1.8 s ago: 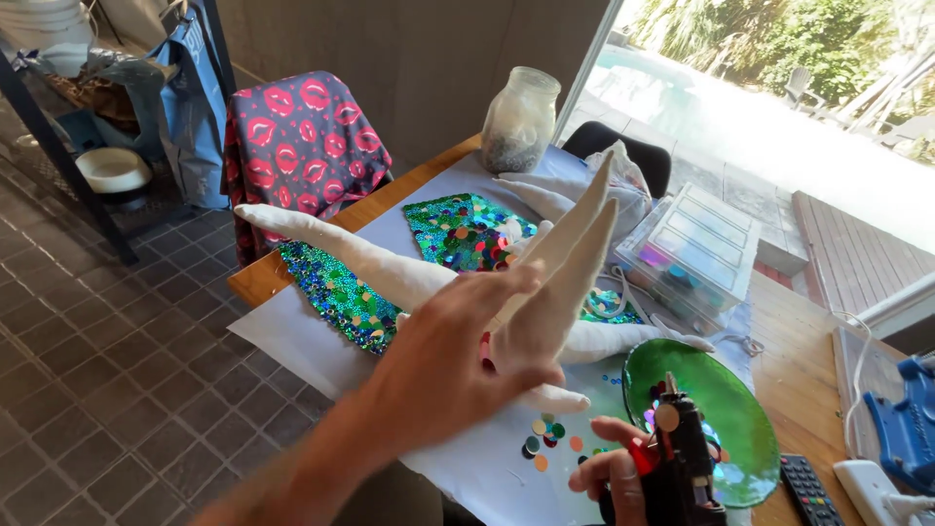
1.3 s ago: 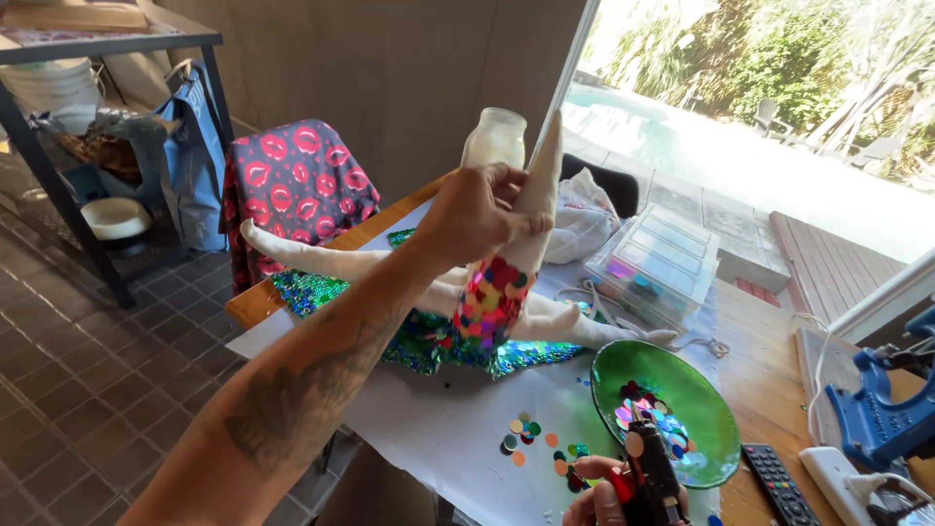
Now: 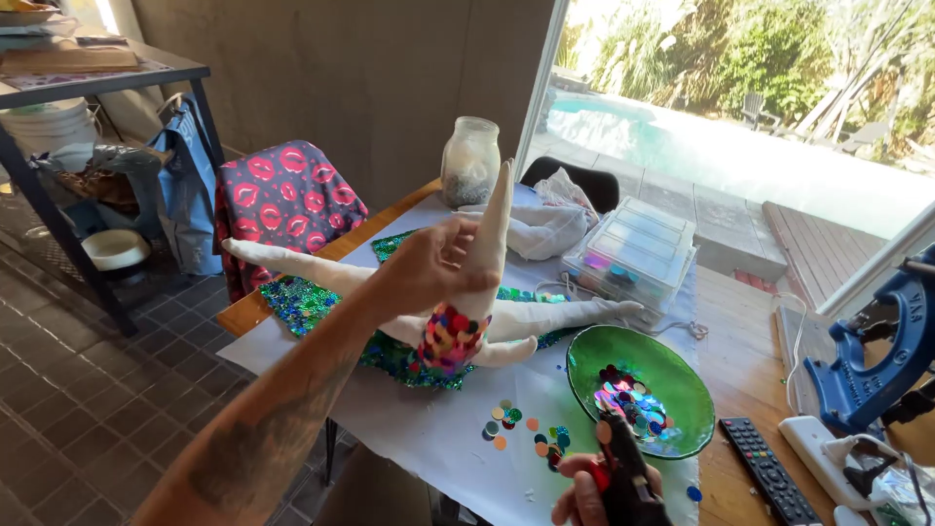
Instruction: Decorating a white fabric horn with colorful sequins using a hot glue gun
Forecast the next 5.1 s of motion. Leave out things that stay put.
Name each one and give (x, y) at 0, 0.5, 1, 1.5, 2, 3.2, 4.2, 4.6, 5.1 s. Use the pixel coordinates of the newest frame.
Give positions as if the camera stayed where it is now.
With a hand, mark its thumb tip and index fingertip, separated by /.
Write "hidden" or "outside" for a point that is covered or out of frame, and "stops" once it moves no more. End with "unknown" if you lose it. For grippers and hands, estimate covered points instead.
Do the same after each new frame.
black hot glue gun: (622, 468) (518, 426) (504, 424) (535, 427) (510, 510) (511, 430) (492, 430) (484, 437) (465, 419)
left hand: (496, 279)/(490, 235) (416, 325)/(405, 313) (417, 396)/(418, 391) (436, 400)/(443, 395) (431, 396)/(451, 411) (300, 408)/(335, 427) (326, 410)/(359, 428) (381, 409)/(401, 408) (405, 392)/(409, 380)
right hand: (578, 463)/(598, 427) (506, 435)/(493, 439) (495, 433)/(474, 438) (528, 442)/(518, 414) outside/(494, 501) (500, 442)/(497, 419) (479, 442)/(484, 420) (468, 444)/(467, 434) (451, 427)/(448, 426)

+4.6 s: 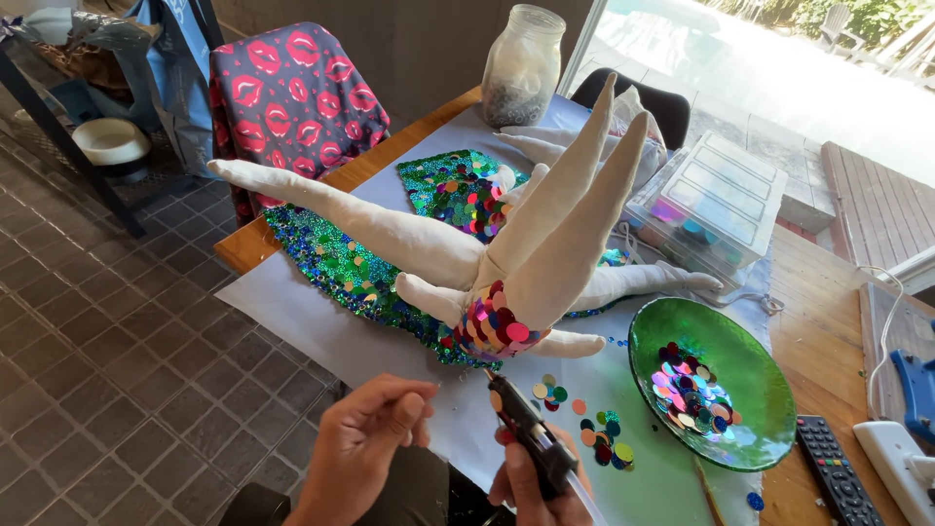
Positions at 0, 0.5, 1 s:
black hot glue gun: (532, 435) (512, 413) (522, 419)
left hand: (413, 400)/(436, 395) (442, 379)/(447, 361) (469, 373)/(467, 358)
right hand: (513, 444)/(510, 425) (496, 424)/(489, 416) (506, 426)/(496, 416)

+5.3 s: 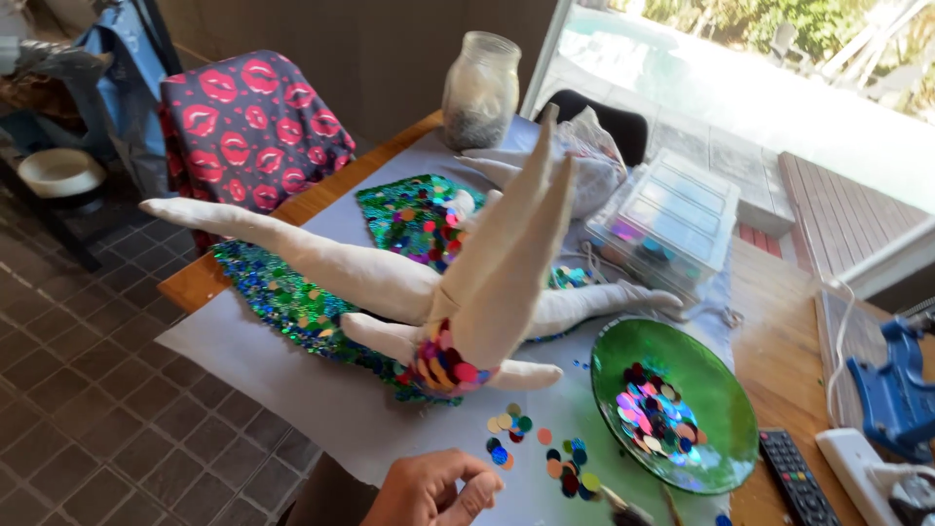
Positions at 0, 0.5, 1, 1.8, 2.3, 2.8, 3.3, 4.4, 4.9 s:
black hot glue gun: hidden hidden (701, 371) (447, 297) (450, 291) (456, 287) (502, 260) (639, 305) (635, 320)
pinkish round sequin: hidden (423, 396) (389, 345) (416, 338) (433, 336) (432, 339) (433, 337) (416, 342) (419, 337)
left hand: (497, 477)/(502, 491) (419, 427)/(429, 404) (382, 356)/(387, 356) (407, 350)/(412, 336) (420, 341)/(432, 333) (418, 334)/(433, 330) (422, 333)/(435, 330) (385, 365)/(422, 334) (387, 369)/(419, 328)

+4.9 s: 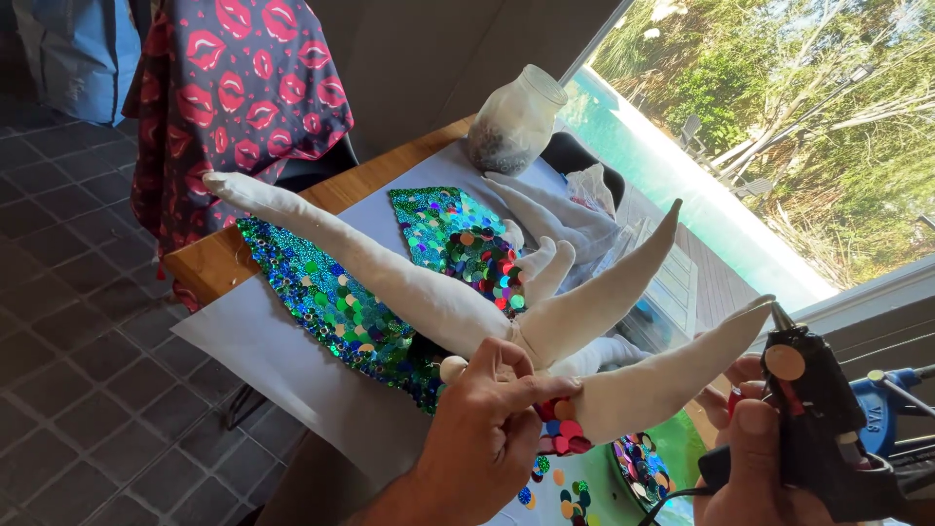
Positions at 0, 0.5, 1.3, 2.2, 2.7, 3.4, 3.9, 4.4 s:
black hot glue gun: (811, 416) (799, 418) (778, 418) outside outside (739, 503) (683, 509) (668, 512)
left hand: (526, 410)/(576, 378) (521, 417)/(567, 384) (535, 434)/(541, 410) outside (573, 521)/(571, 523) outside outside (561, 463)/(559, 467)
right hand: (753, 397)/(759, 364) (694, 392)/(725, 363) (688, 391)/(745, 370) outside unknown

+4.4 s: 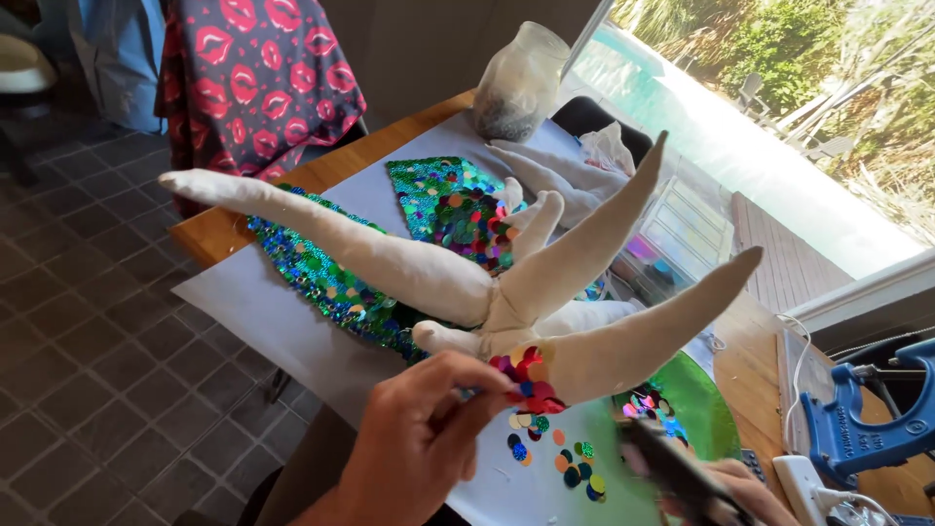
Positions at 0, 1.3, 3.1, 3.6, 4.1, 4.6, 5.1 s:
black hot glue gun: (679, 475) (655, 448) (696, 435) (686, 446) (599, 472) (598, 464) (612, 469)
yellow-green round sequin: (514, 393) (540, 357) (541, 345) stops
left hand: (505, 397)/(503, 401) (523, 365)/(525, 356) (504, 391)/(542, 359) (502, 391)/(540, 359) (474, 421)/(492, 397) (465, 434)/(482, 416) (488, 451)/(502, 435)
right hand: (698, 525)/(685, 469) (641, 465)/(665, 463) outside/(687, 441) outside/(804, 461) (581, 507)/(573, 478) (585, 475)/(579, 456) (597, 482)/(607, 471)

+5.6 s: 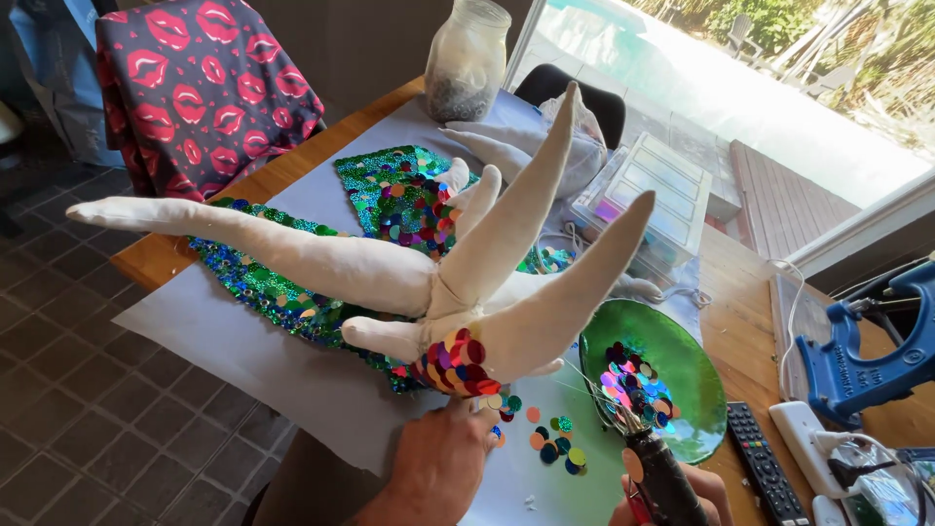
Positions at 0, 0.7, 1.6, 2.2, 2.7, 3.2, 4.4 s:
black hot glue gun: (657, 479) hidden (678, 408) (662, 374) (665, 388) (655, 382) hidden
blue round sequin: (495, 432) hidden hidden (481, 382) (486, 372) stops
left hand: (500, 441)/(491, 430) (483, 470)/(474, 460) (464, 444)/(461, 430) (473, 390)/(473, 388) (473, 377)/(472, 376) (454, 380)/(450, 376) (488, 477)/(480, 436)

